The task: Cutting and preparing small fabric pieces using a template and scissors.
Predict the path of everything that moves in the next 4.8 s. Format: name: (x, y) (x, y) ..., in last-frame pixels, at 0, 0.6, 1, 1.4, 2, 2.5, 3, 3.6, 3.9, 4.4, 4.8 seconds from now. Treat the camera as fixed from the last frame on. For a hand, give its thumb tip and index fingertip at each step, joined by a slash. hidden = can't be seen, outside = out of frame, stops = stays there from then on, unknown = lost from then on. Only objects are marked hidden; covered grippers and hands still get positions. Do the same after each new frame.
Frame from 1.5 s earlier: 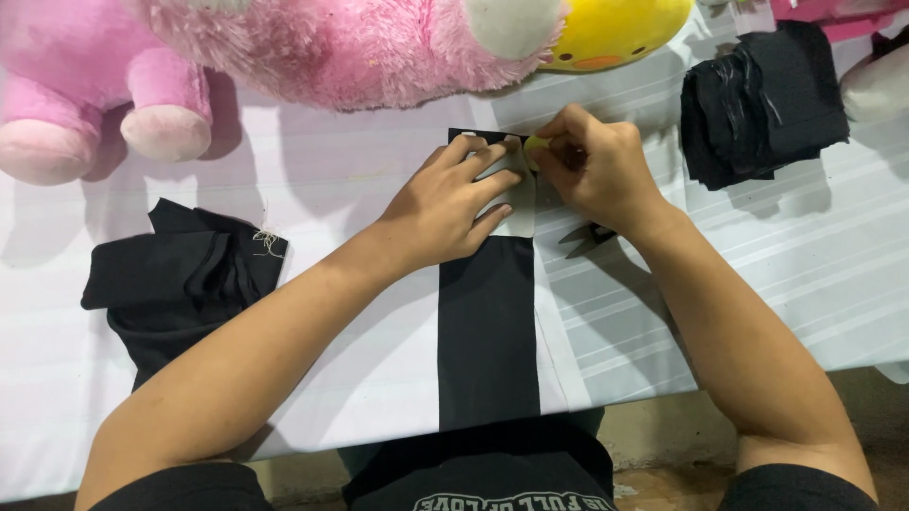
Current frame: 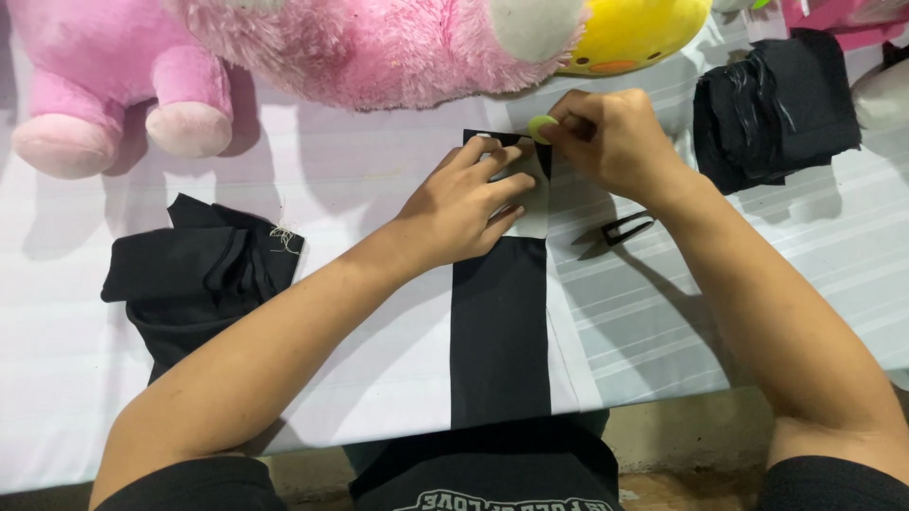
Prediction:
yellow-green tailor's chalk: (541, 128) (525, 125) (520, 123) (556, 124) (557, 175) (558, 177) (549, 134) (520, 125) (568, 141) (546, 252) (525, 300)
left hand: (524, 209)/(531, 184) (519, 210)/(526, 185) (521, 209)/(525, 185) (525, 209)/(532, 182) (523, 209)/(528, 187) (522, 210)/(529, 189) (524, 208)/(533, 183) (521, 208)/(525, 187) (518, 206)/(532, 184) (512, 211)/(527, 198) (500, 206)/(528, 191)
right hand: (540, 128)/(561, 135) (523, 122)/(546, 134) (520, 122)/(552, 133) (556, 127)/(562, 105) (561, 178)/(558, 158) (561, 181)/(555, 161) (551, 139)/(559, 124) (521, 123)/(537, 129) (566, 151)/(575, 124) (548, 250)/(550, 251) (522, 304)/(526, 303)

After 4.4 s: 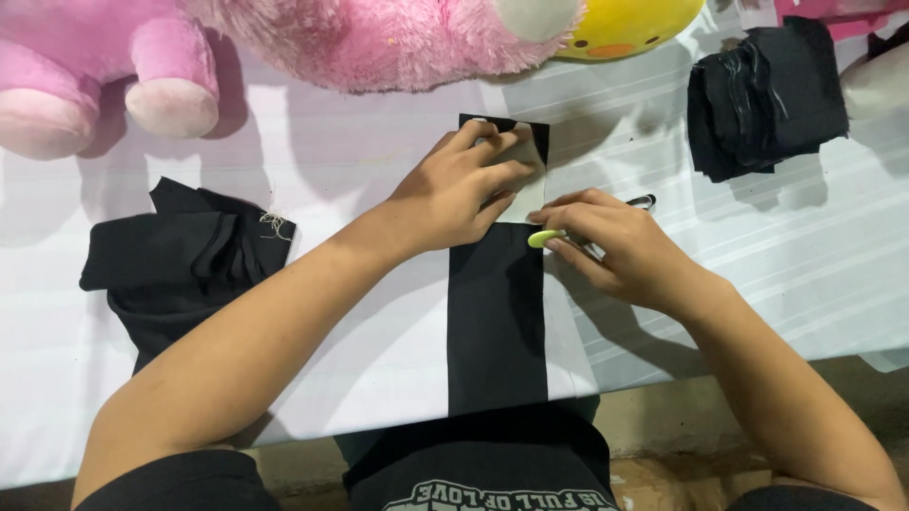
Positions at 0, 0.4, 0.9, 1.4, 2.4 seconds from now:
yellow-green tailor's chalk: (545, 238) (524, 287) (502, 362) (516, 272) (485, 224)
left hand: (509, 197)/(525, 184) (498, 193)/(526, 178) (497, 196)/(523, 180) (496, 196)/(525, 177) (491, 206)/(525, 191)
right hand: (548, 236)/(549, 237) (521, 291)/(525, 289) (502, 363)/(503, 354) (527, 282)/(526, 271) (496, 220)/(489, 221)

